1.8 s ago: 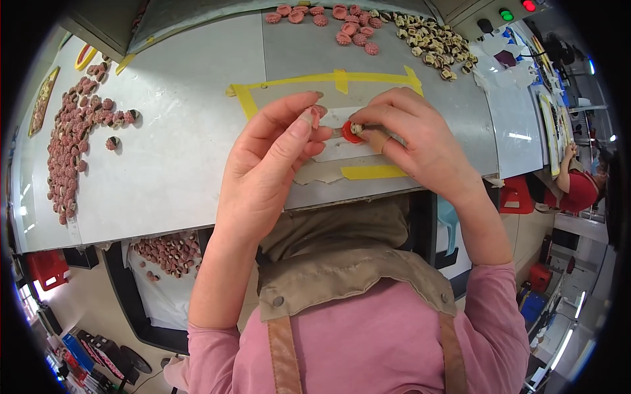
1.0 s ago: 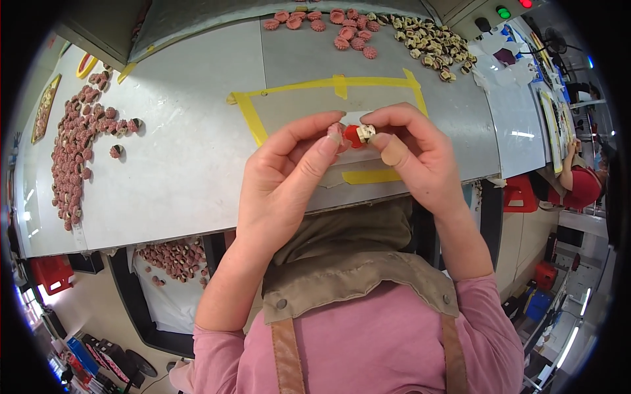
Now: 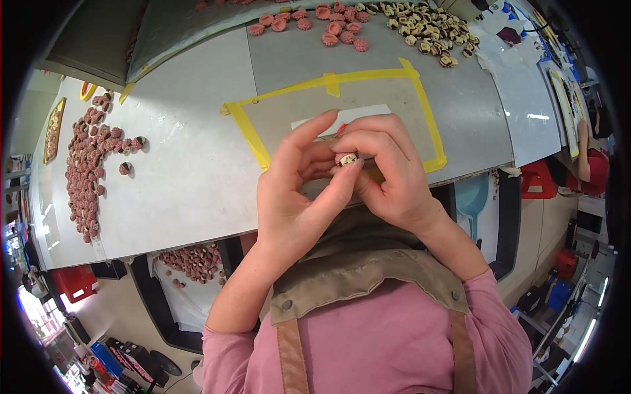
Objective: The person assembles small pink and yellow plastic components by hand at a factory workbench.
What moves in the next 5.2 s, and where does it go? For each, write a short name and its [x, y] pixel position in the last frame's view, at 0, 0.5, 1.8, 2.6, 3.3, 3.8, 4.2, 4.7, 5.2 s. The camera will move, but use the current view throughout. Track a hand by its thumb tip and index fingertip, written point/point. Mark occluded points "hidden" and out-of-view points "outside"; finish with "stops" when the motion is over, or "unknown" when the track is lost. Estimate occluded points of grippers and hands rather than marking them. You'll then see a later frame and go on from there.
cream and brown figure head: [348, 160] hidden [130, 162] [130, 162] [130, 162] [130, 162] [130, 162] [130, 162] hidden
pink plastic cap: hidden hidden [302, 133] [298, 138] [319, 148] [331, 146] [344, 167] [351, 166] [173, 125]
cream and brown figure head: hidden hidden [386, 89] [374, 105] [360, 132] [340, 146] [354, 168] [359, 168] [178, 123]
left hand: [352, 169]/[326, 112] [147, 135]/[145, 120] [285, 136]/[300, 110] [279, 145]/[294, 115] [307, 154]/[314, 126] [324, 161]/[326, 135] [336, 174]/[328, 132] [362, 181]/[339, 129] [177, 140]/[174, 124]
right hand: [342, 169]/[342, 146] [418, 50]/[412, 31] [397, 92]/[389, 81] [389, 108]/[378, 95] [370, 144]/[360, 126] [350, 156]/[345, 133] [356, 177]/[355, 145] [351, 179]/[357, 153] [438, 79]/[438, 61]

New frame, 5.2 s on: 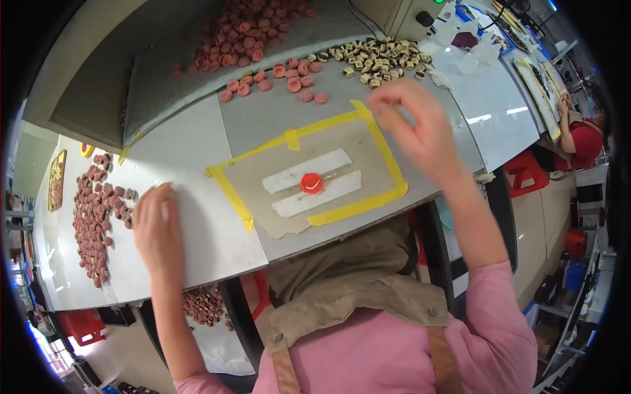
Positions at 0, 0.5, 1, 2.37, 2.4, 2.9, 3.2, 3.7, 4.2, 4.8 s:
pink plastic cap: hidden hidden hidden [250, 209] [252, 209] [276, 197] [263, 206] [270, 224] [272, 227] [235, 201]
cream and brown figure head: hidden [345, 76] [343, 144] hidden hidden [291, 189] [268, 207] [276, 224] [278, 228] [240, 202]
left hand: [170, 201]/[166, 188] [291, 105]/[291, 87] [218, 157]/[221, 141] [236, 216]/[235, 191] [237, 216]/[237, 191] [260, 201]/[272, 183] [252, 211]/[263, 192] [266, 230]/[251, 191] [285, 235]/[260, 200] [237, 210]/[230, 186]
right hand: [375, 117]/[372, 100] [350, 85]/[344, 72] [356, 148]/[343, 139] [298, 200]/[297, 197] [299, 201]/[299, 197] [304, 192]/[291, 177] [282, 211]/[271, 196] [277, 237]/[268, 210] [283, 231]/[274, 219] [313, 202]/[305, 173]

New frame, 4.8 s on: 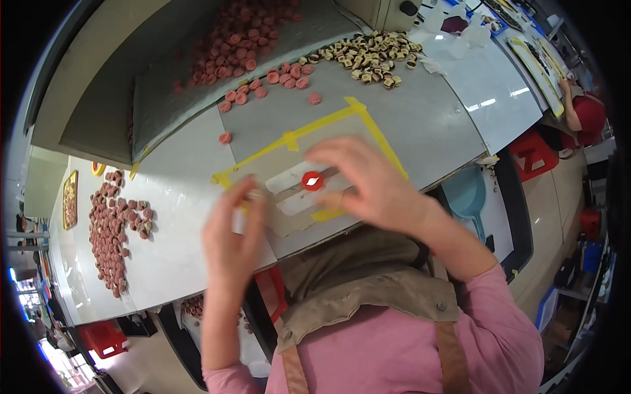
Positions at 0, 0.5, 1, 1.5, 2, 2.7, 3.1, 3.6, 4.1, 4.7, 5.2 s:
pink plastic cap: hidden hidden hidden hidden [252, 201] [282, 190] [282, 192] [283, 193] [300, 192] [316, 206] [323, 200]
cream and brown figure head: hidden hidden hidden hidden [391, 133] [400, 133] [374, 142] [318, 176] [314, 188] [322, 206] [329, 203]
left hand: [253, 203]/[244, 180] [197, 154]/[192, 135] [280, 101]/[281, 89] [235, 115]/[233, 106] [253, 201]/[249, 180] [261, 195]/[278, 170] [268, 200]/[275, 172] [272, 203]/[278, 176] [296, 202]/[298, 180] [311, 212]/[294, 173] [332, 215]/[300, 168]
right hand: [327, 190]/[318, 162] [376, 86]/[371, 73] [389, 142]/[386, 134] [385, 135]/[378, 128] [401, 140]/[392, 123] [410, 140]/[404, 127] [384, 146]/[376, 135] [331, 178]/[318, 168] [324, 191]/[315, 175] [321, 225]/[314, 188] [320, 217]/[323, 191]

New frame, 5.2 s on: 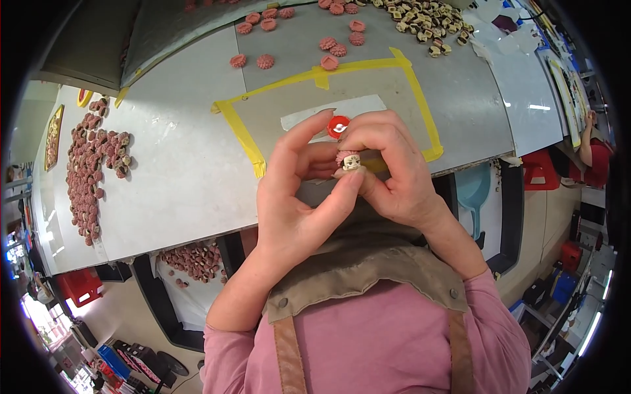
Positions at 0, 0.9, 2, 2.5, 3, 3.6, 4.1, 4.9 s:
pink plastic cap: [265, 61] [262, 61] [278, 131] [287, 134] [285, 145] [304, 142] [319, 146] [338, 155]
cream and brown figure head: hidden [398, 30] [406, 104] [339, 131] [332, 128] [312, 148] [327, 148] [343, 160]
left hand: [352, 179]/[323, 112] [247, 75]/[249, 52] [253, 135]/[281, 109] [273, 140]/[285, 111] [263, 152]/[277, 118] [286, 152]/[299, 124] [306, 158]/[314, 129] [343, 172]/[318, 116]
right hand: [338, 178]/[348, 146] [404, 30]/[399, 22] [421, 106]/[411, 91] [355, 134]/[348, 120] [344, 135]/[341, 123] [324, 160]/[322, 132] [330, 168]/[333, 136] [338, 159]/[341, 143]

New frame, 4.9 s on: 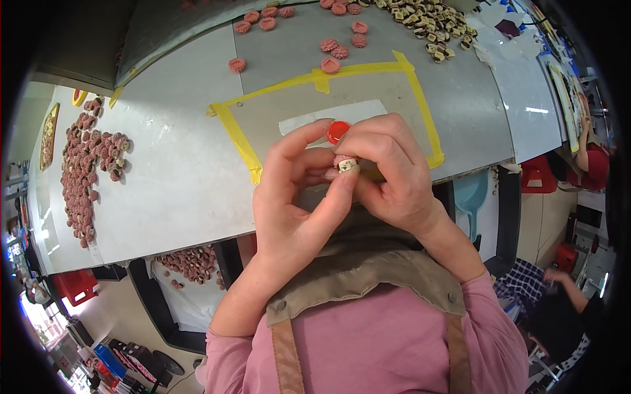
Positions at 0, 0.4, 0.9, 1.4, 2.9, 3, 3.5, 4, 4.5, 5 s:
pink plastic cap: [342, 161] [200, 139] hidden hidden hidden hidden hidden hidden hidden hidden
cream and brown figure head: [348, 166] [205, 140] hidden hidden hidden hidden hidden hidden hidden hidden
pink plastic cap: hidden hidden hidden [299, 22] [276, 156] [274, 159] [277, 156] [320, 156] [351, 168] [357, 163]
cream and brown figure head: hidden hidden hidden [402, 82] [330, 140] [321, 141] [328, 138] [332, 157] [361, 169] [363, 167]
left hand: [347, 179]/[322, 119] [202, 146]/[198, 129] [199, 84]/[196, 54] [311, 38]/[313, 25] [251, 163]/[270, 128] [252, 165]/[271, 132] [258, 169]/[272, 133] [313, 176]/[312, 148] [346, 180]/[324, 126] [370, 179]/[349, 123]
right hand: [342, 164]/[347, 148] [408, 102]/[410, 67] [425, 37]/[424, 27] [409, 83]/[406, 76] [341, 148]/[331, 131] [335, 148]/[325, 130] [338, 152]/[332, 133] [338, 168]/[333, 147] [357, 193]/[351, 151] [361, 174]/[365, 150]

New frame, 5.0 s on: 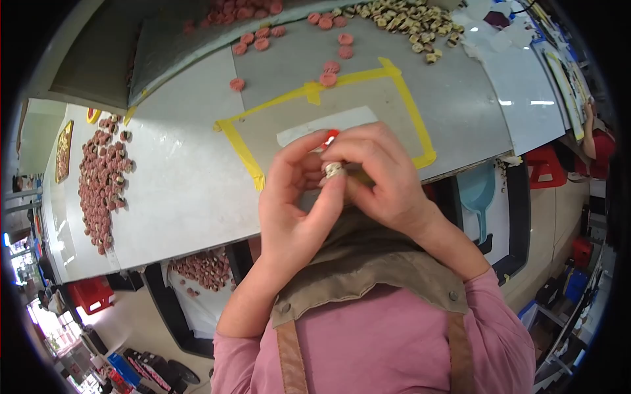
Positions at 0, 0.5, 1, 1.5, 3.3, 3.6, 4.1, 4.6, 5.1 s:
pink plastic cap: [328, 79] [328, 79] [324, 81] hidden [305, 149] [314, 150] [329, 169] [328, 168] hidden
cream and brown figure head: hidden hidden [373, 29] hidden [298, 157] [312, 152] [335, 170] [330, 168] hidden
left hand: [340, 181]/[318, 132] [146, 156]/[140, 143] [320, 81]/[317, 66] [255, 105]/[255, 98] [273, 160]/[292, 137] [296, 168]/[293, 139] [320, 175]/[301, 125] [336, 179]/[314, 135] [151, 170]/[144, 159]
right hand: [336, 177]/[332, 155] [407, 38]/[400, 25] [379, 30]/[377, 23] [400, 105]/[389, 94] [314, 161]/[307, 138] [317, 165]/[315, 141] [331, 187]/[328, 155] [334, 174]/[330, 152] [409, 137]/[406, 111]

